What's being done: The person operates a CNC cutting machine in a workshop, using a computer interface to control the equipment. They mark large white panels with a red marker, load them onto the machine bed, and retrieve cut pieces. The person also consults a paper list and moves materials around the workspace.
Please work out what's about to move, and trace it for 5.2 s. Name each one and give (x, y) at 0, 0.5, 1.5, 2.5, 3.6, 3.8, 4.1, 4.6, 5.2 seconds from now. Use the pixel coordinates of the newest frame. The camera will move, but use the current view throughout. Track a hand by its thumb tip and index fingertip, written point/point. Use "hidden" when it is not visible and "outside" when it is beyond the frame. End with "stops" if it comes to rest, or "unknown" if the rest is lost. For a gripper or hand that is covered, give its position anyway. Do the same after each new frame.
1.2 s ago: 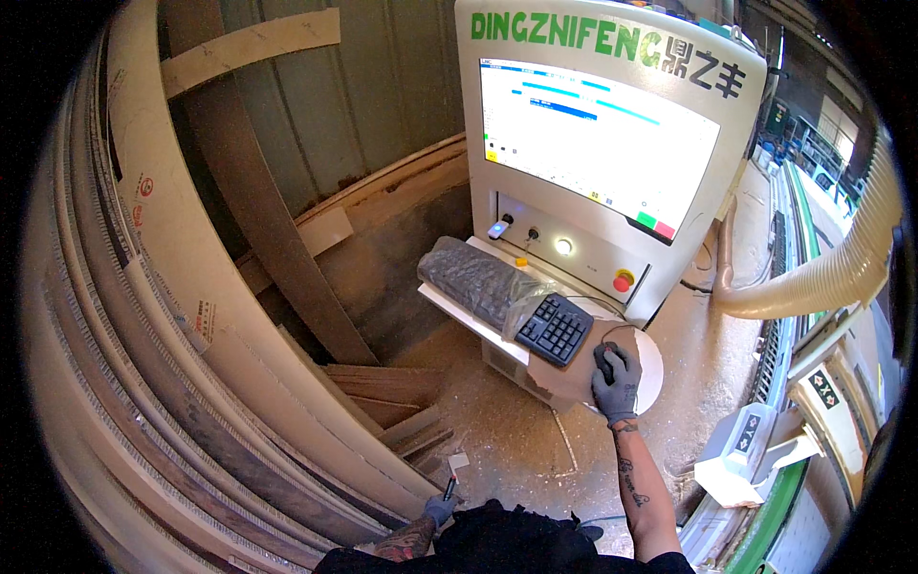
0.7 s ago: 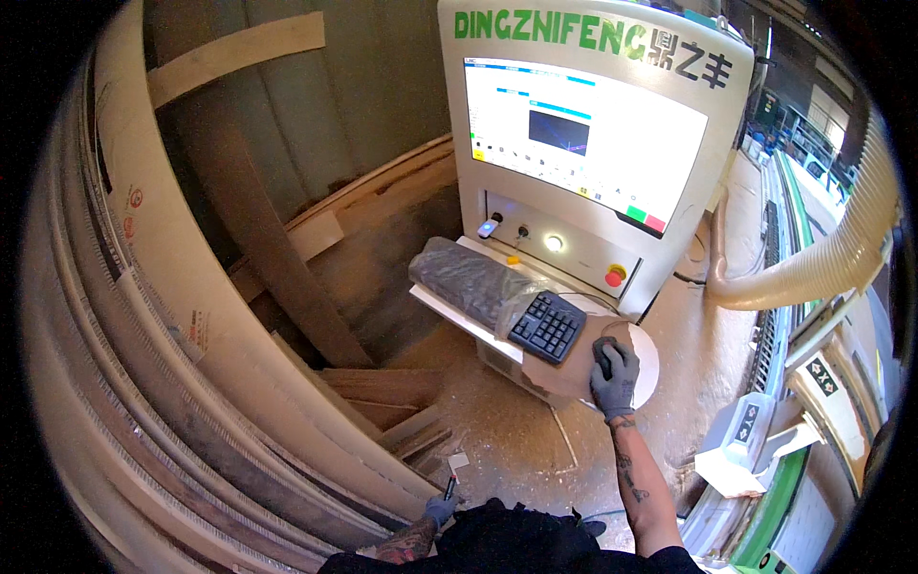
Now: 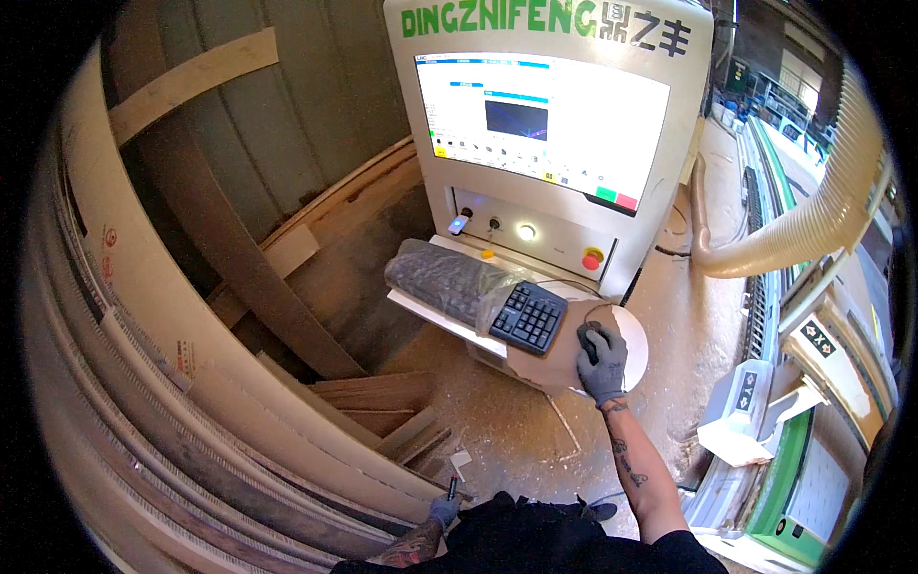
black computer mouse: (591, 340) (585, 340) (561, 337) stops
red marker pen: (452, 491) (448, 492) (468, 473) (474, 460) stops
left hand: (462, 495)/(459, 503) (458, 499)/(454, 506) (475, 482)/(471, 486) (483, 469)/(481, 470) stops

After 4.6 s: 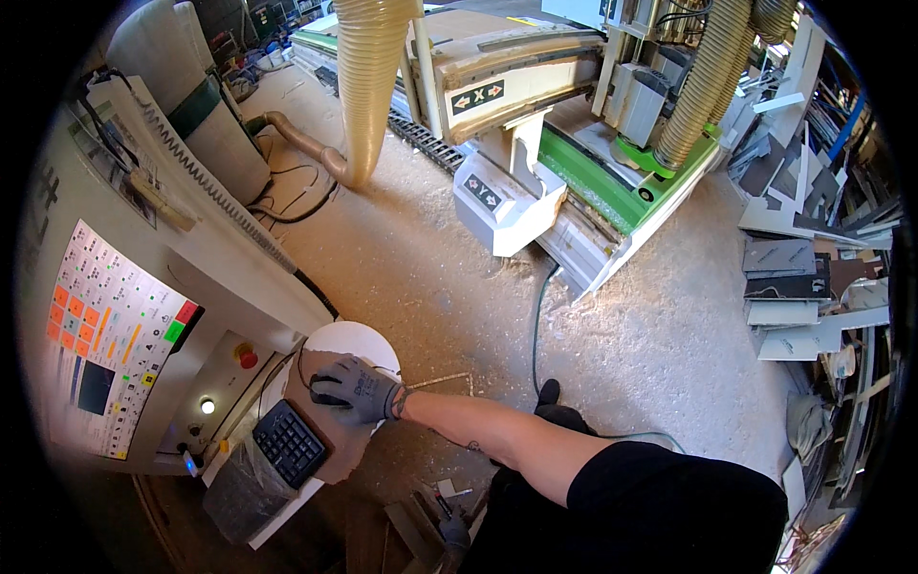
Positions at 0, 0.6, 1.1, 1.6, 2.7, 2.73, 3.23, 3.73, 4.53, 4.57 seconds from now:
red marker pen: (445, 507) (444, 506) (444, 505) (445, 507) (445, 507) (445, 507) (447, 508) (489, 496) (646, 354) (651, 351)
left hand: (458, 506)/(457, 506) (459, 506)/(460, 508) (459, 505)/(460, 509) (461, 505)/(462, 509) (461, 507)/(459, 509) (461, 508)/(459, 509) (460, 506)/(461, 508) (504, 492)/(505, 497) (653, 365)/(643, 370) (658, 362)/(648, 367)
right hand: (340, 413)/(320, 398) (339, 413)/(320, 396) (339, 412)/(320, 397) (339, 414)/(321, 398) (338, 415)/(318, 398) (338, 415)/(318, 397) (335, 414)/(316, 393) (608, 370)/(615, 354) (718, 436)/(717, 437) (720, 438)/(719, 439)

